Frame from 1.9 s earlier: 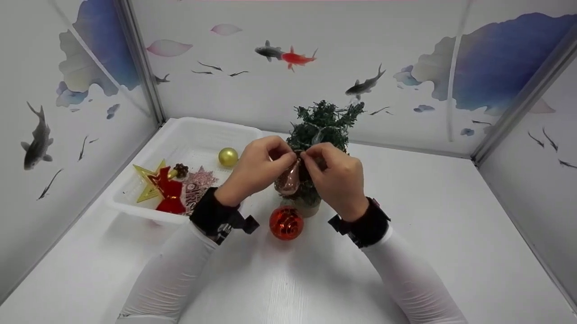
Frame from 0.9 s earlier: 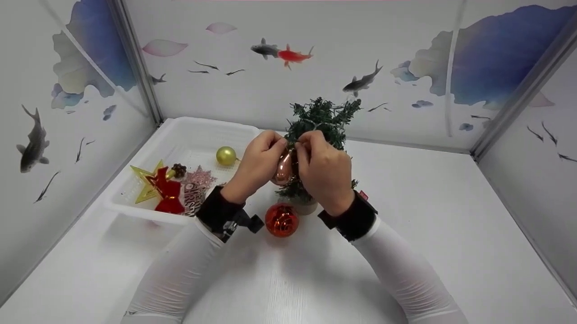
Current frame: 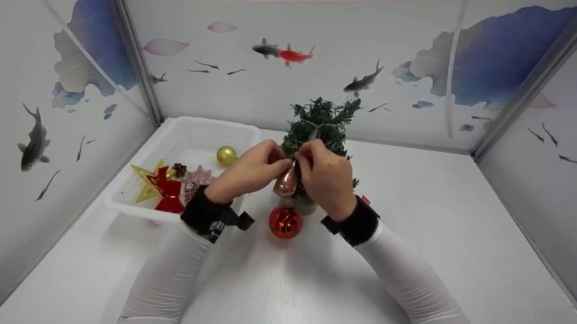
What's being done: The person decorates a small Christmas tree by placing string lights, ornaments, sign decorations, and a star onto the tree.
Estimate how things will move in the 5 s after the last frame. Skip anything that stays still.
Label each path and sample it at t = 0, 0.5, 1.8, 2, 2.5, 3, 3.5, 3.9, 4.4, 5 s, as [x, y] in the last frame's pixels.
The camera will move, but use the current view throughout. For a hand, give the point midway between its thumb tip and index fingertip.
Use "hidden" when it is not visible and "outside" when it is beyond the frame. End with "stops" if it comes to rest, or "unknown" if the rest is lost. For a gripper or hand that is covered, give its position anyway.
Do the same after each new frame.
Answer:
white ball ornament: hidden hidden hidden [216, 195] [216, 195] [216, 195] [220, 150] [226, 147] [261, 136] [305, 152]
glittery Merry Christmas sign: [192, 192] [192, 192] [192, 192] [192, 192] [192, 192] [192, 192] [226, 181] [230, 185] stops
left hand: [292, 163] [292, 176] [246, 154] [224, 153] [202, 167] [231, 195] [233, 156] [238, 140] [281, 134] [322, 149]
right hand: [305, 154] [322, 156] [323, 182] [324, 192] [321, 194] [318, 192] [318, 193] [316, 190] [339, 168] [359, 156]

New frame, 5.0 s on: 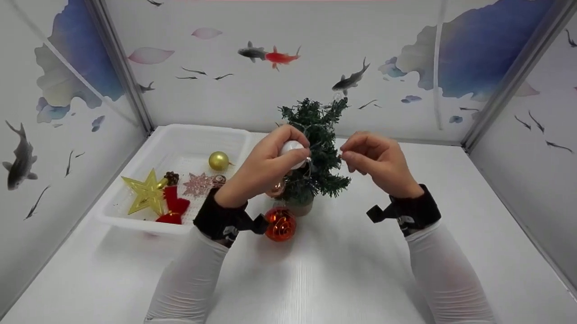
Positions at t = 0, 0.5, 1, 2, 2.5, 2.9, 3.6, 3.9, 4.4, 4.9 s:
white ball ornament: [293, 154] [299, 156] [296, 160] [298, 166] [318, 182] [319, 169] [322, 169] [315, 173] stops
left hand: [311, 150] [316, 150] [312, 162] [323, 169] [325, 163] [326, 143] [320, 138] [321, 143] [320, 144] [315, 151]
right hand: [348, 154] [323, 170] [338, 162] [332, 161] [342, 150] [342, 137] [336, 137] [338, 144] stops

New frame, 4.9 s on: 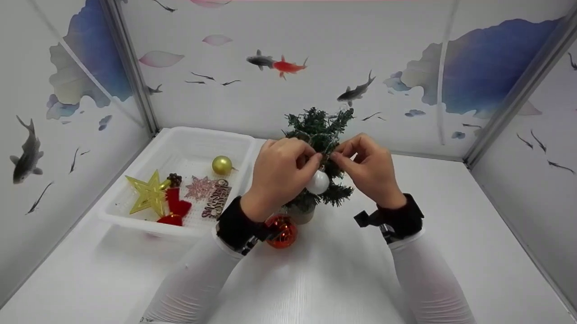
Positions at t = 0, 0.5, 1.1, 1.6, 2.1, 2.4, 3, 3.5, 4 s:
small green Christmas tree: [315, 157] [315, 157] [315, 157] [308, 164] [308, 165] [309, 165] [312, 167] stops
rose-gold teardrop ornament: hidden hidden [277, 189] [277, 189] [275, 188] [271, 183] [269, 170] [273, 160] [281, 151]
white ball ornament: [317, 182] [317, 181] [317, 181] [317, 181] [314, 182] [309, 181] [296, 178] [286, 173] [281, 164]
left hand: [320, 159] [323, 202] [331, 239] [318, 243] [314, 240] [315, 234] [314, 231] [307, 233] [302, 237]
right hand: [344, 157] [364, 148] [347, 171] [323, 189] [317, 196] [321, 190] [322, 201] [318, 207] [326, 214]

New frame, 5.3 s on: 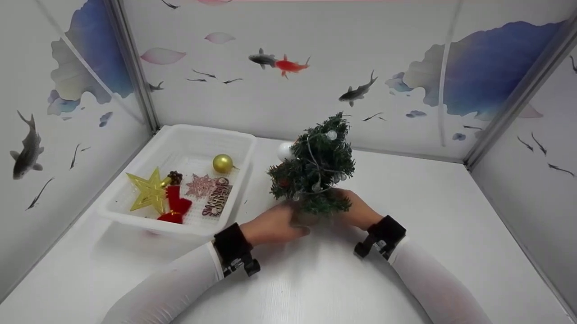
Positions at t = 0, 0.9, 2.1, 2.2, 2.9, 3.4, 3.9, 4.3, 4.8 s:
gold ball ornament: [223, 163] [223, 163] hidden hidden [238, 139] [260, 152] [275, 175] [285, 175] [293, 179]
left hand: [312, 214] [299, 234] [234, 167] [234, 171] [244, 145] [269, 152] [287, 171] [294, 173] [301, 175]
right hand: [323, 202] [326, 200] [325, 202] [325, 202] [325, 202] [333, 200] [364, 168] [345, 183] [314, 206]

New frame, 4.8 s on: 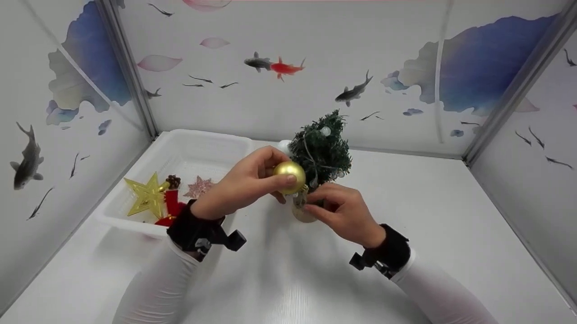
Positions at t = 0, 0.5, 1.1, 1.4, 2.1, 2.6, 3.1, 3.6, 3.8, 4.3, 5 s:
gold ball ornament: [288, 177] [279, 196] [285, 206] [282, 217] [269, 222] [262, 220] [252, 216] [247, 211] [248, 218] [275, 223] [272, 219]
left hand: [296, 173] [293, 186] [307, 207] [307, 208] [295, 203] [277, 196] [269, 189] [268, 195] [272, 198] [276, 201] [272, 203]
right hand: [311, 205] [334, 198] [333, 192] [333, 192] [316, 196] [296, 194] [288, 186] [289, 189] [289, 190] [291, 194] [307, 198]

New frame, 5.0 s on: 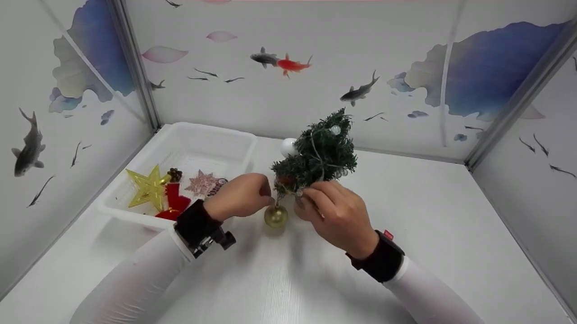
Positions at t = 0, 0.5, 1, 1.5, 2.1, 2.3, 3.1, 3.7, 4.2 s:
small pine cone ornament: [174, 175] [174, 175] [174, 175] [180, 167] [187, 159] [190, 156] [260, 162] [299, 192] [311, 200]
left hand: [274, 200] [247, 164] [200, 147] [188, 162] [189, 176] [198, 161] [265, 163] [303, 196] [313, 204]
right hand: [311, 196] [375, 168] [352, 183] [333, 194] [325, 200] [326, 201] [347, 189] [374, 165] [343, 204]

